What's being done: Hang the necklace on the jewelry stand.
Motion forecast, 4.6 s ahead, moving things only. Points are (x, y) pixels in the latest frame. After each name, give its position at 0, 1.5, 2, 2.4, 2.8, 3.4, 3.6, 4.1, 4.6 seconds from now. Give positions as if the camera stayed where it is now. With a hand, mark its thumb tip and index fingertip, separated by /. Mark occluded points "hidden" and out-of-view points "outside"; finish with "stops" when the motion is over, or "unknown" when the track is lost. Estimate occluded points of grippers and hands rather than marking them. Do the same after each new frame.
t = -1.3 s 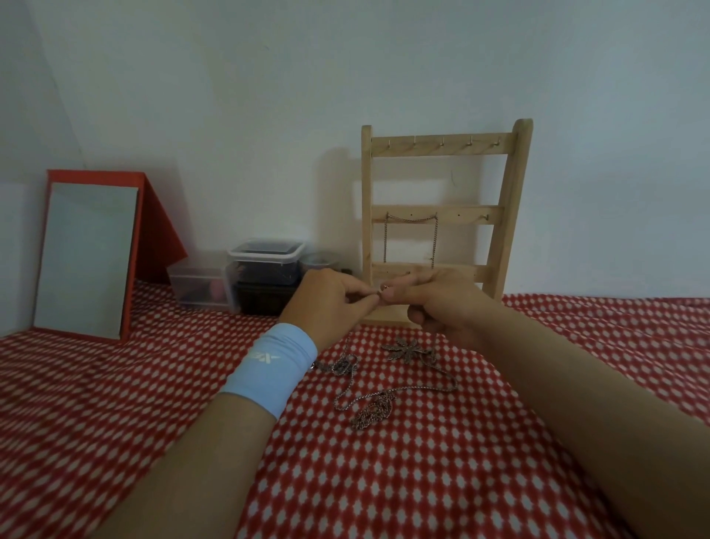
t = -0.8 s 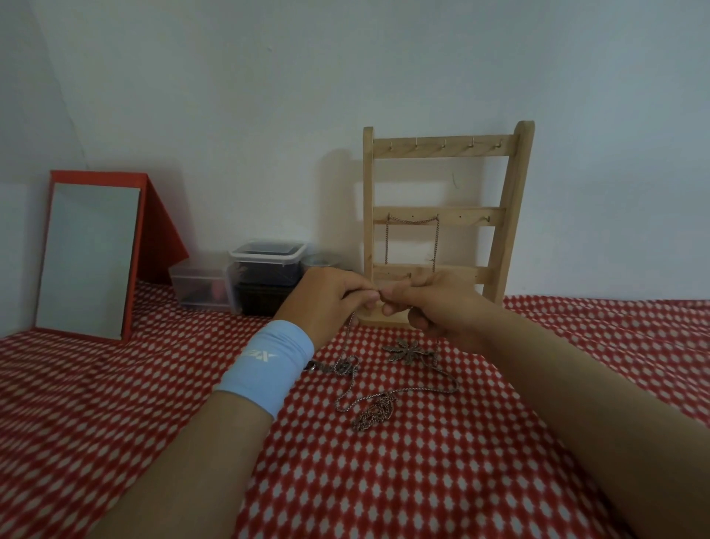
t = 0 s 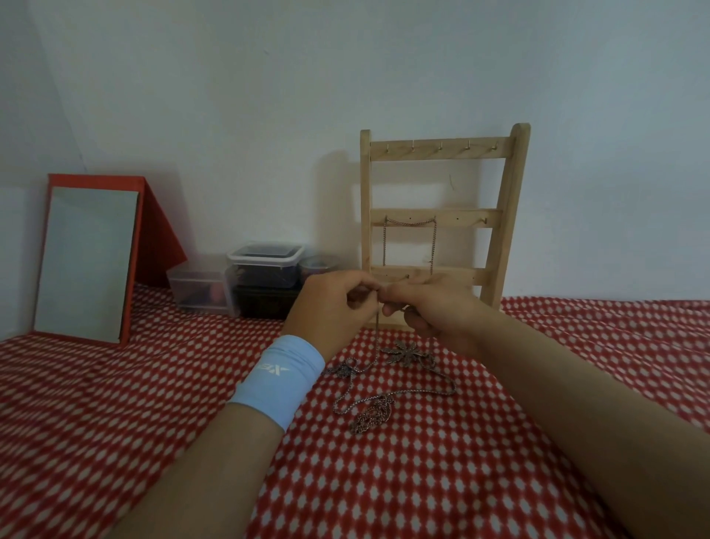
left hand: (374, 293)/(383, 281) (370, 302)/(377, 291) (368, 301)/(377, 292) (365, 300)/(374, 292) (363, 296)/(370, 289) (372, 295)/(379, 285) stops
right hand: (381, 293)/(380, 306) (382, 300)/(378, 303) (381, 295)/(381, 309) (402, 293)/(393, 309) (386, 299)/(379, 290) (388, 285)/(389, 290) (383, 285)/(385, 290) stops

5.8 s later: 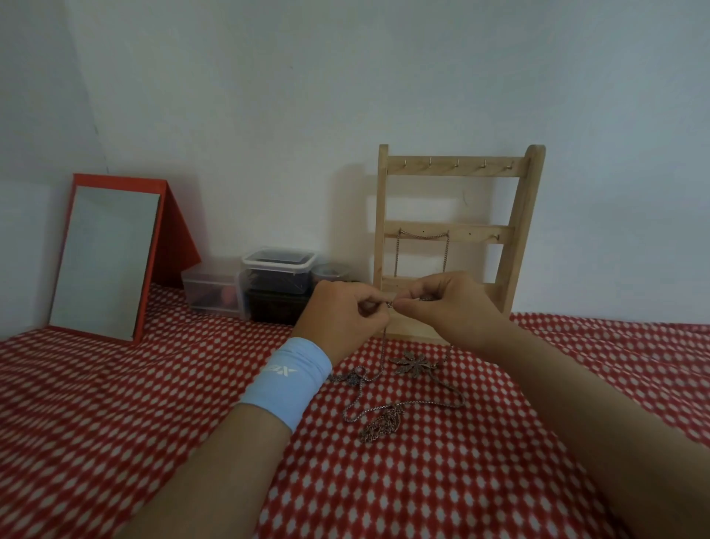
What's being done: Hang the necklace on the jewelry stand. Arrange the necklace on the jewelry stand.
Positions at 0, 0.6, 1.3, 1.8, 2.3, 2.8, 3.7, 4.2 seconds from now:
silver necklace with leaf pendant: (415, 366) (413, 365) (414, 365) (412, 365) (413, 365) (413, 365) (398, 303) (423, 311)
left hand: (384, 307)/(393, 296) (383, 307)/(391, 299) (386, 305)/(393, 297) (383, 305)/(390, 297) (383, 303)/(390, 293) (388, 301)/(395, 307) (423, 241)/(407, 188) (432, 225)/(420, 223)
right hand: (396, 299)/(395, 305) (393, 306)/(391, 309) (393, 306)/(390, 308) (395, 303)/(394, 304) (392, 305)/(391, 306) (400, 294)/(399, 299) (413, 245)/(408, 291) (438, 243)/(426, 203)

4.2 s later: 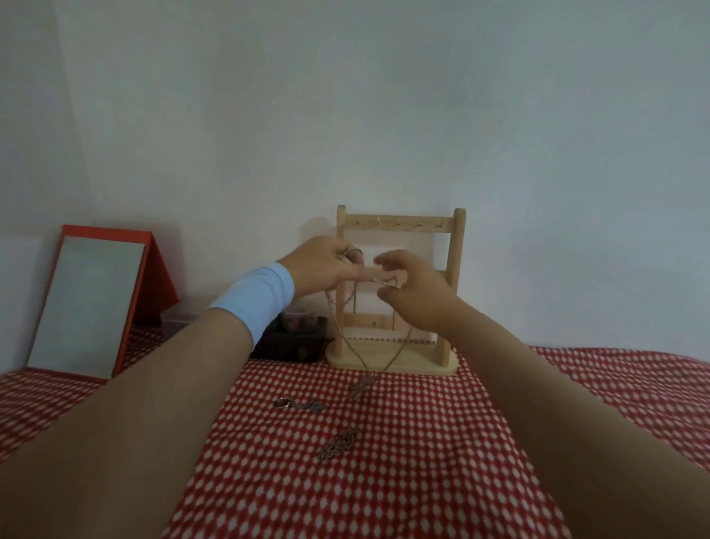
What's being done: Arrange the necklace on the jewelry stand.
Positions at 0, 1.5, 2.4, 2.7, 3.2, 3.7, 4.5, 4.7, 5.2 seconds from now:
silver necklace with leaf pendant: (371, 345) (384, 258) (400, 270) (400, 274) (404, 273) (403, 271) (384, 285) stops
thin necklace with ring pendant: (301, 405) (301, 405) (301, 405) (301, 405) (301, 405) (301, 405) (313, 405) (308, 406) (336, 385)
left hand: (374, 276)/(365, 274) (360, 223)/(366, 234) (386, 262)/(388, 269) (387, 276)/(379, 285) (384, 263)/(385, 280) (394, 267)/(386, 277) (310, 412)/(315, 400) (303, 404)/(305, 404) (345, 341)/(343, 354)
right hand: (382, 288)/(374, 256) (417, 224)/(420, 236) (414, 262)/(411, 276) (407, 275)/(404, 291) (418, 270)/(409, 280) (407, 269)/(402, 291) (316, 405)/(325, 404) (310, 411)/(312, 403) (338, 360)/(334, 365)

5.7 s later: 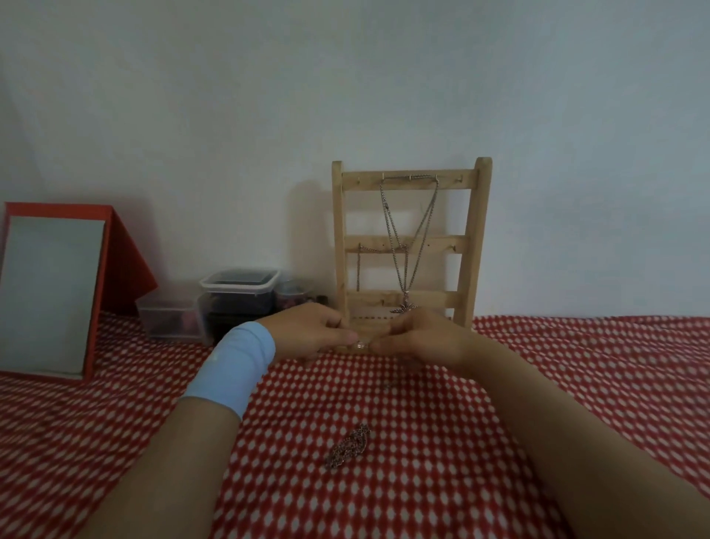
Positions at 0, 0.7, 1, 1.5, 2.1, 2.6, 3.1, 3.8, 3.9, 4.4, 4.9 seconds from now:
thin necklace with ring pendant: (374, 358) (367, 362) (359, 361) (319, 395) stops
short silver link chain: (347, 447) (347, 447) (347, 447) (347, 454) (364, 385) (371, 336) (345, 315) (431, 265) (440, 261) (466, 246) (454, 279)
left hand: (361, 333)/(357, 349) (365, 305)/(362, 328) (357, 327)/(349, 338) (339, 349)/(336, 357) (368, 343)/(380, 345) (330, 285)/(331, 306) (307, 245)/(305, 265) (407, 269)/(406, 297) (410, 255)/(411, 282) (428, 251)/(432, 274) (435, 301)/(435, 318)
right hand: (370, 344)/(376, 357) (357, 338)/(362, 355) (365, 324)/(360, 339) (358, 448)/(345, 439) (369, 305)/(363, 310) (380, 292)/(377, 302) (382, 310)/(371, 327) (454, 258)/(449, 276) (472, 241)/(462, 260) (483, 256)/(502, 282) (437, 310)/(439, 332)

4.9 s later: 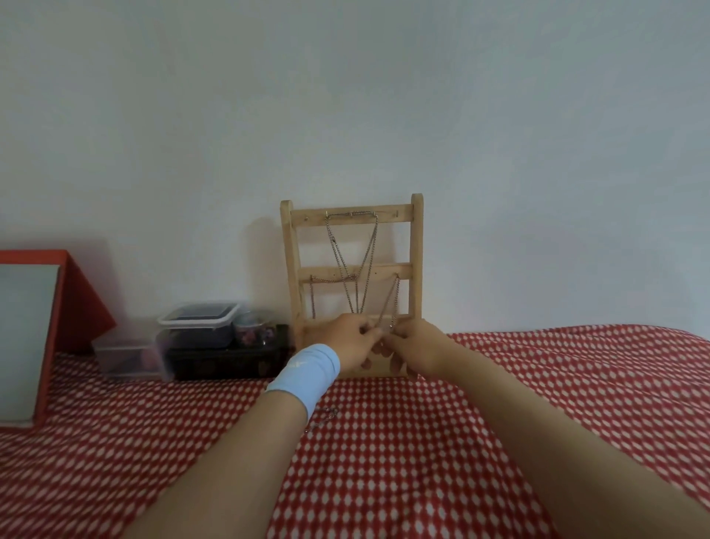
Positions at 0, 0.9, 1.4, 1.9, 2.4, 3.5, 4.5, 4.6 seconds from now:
thin necklace with ring pendant: (326, 416) (266, 428) (280, 415) (301, 410) (291, 363) (332, 359) (392, 257) (391, 252)
left hand: (382, 325)/(383, 342) (312, 424)/(308, 412) (306, 383)/(303, 401) (300, 331)/(307, 342) (269, 325)/(257, 335) (337, 307)/(341, 281) (349, 216)/(347, 229) (357, 217)/(357, 229)
right hand: (386, 334)/(388, 355) (321, 411)/(310, 408) (343, 326)/(349, 346) (347, 352)/(372, 374) (350, 313)/(373, 335) (327, 301)/(332, 285) (410, 221)/(419, 236) (410, 213)/(408, 227)

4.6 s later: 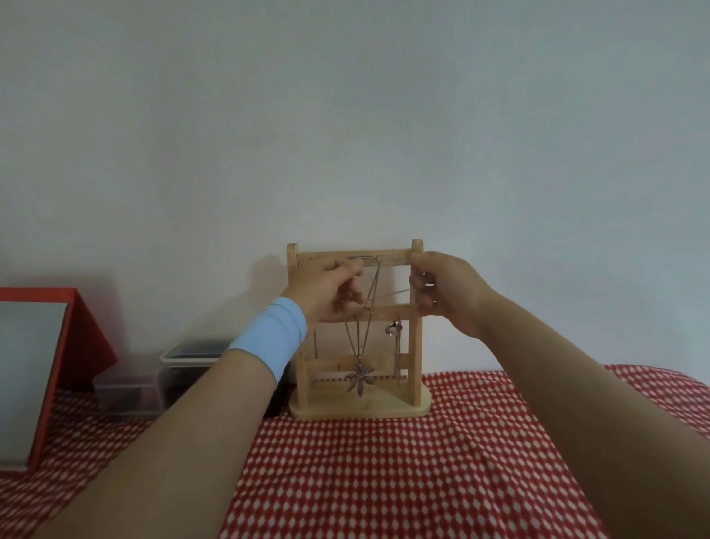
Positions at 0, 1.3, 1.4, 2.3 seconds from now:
thin necklace with ring pendant: (393, 298) (400, 315) stops
left hand: (361, 264)/(361, 275) (392, 312)/(389, 335) (392, 317)/(394, 335) (391, 311)/(396, 331)
right hand: (411, 260)/(410, 274) (404, 312)/(418, 340) (405, 316)/(424, 344) (397, 302)/(396, 325)

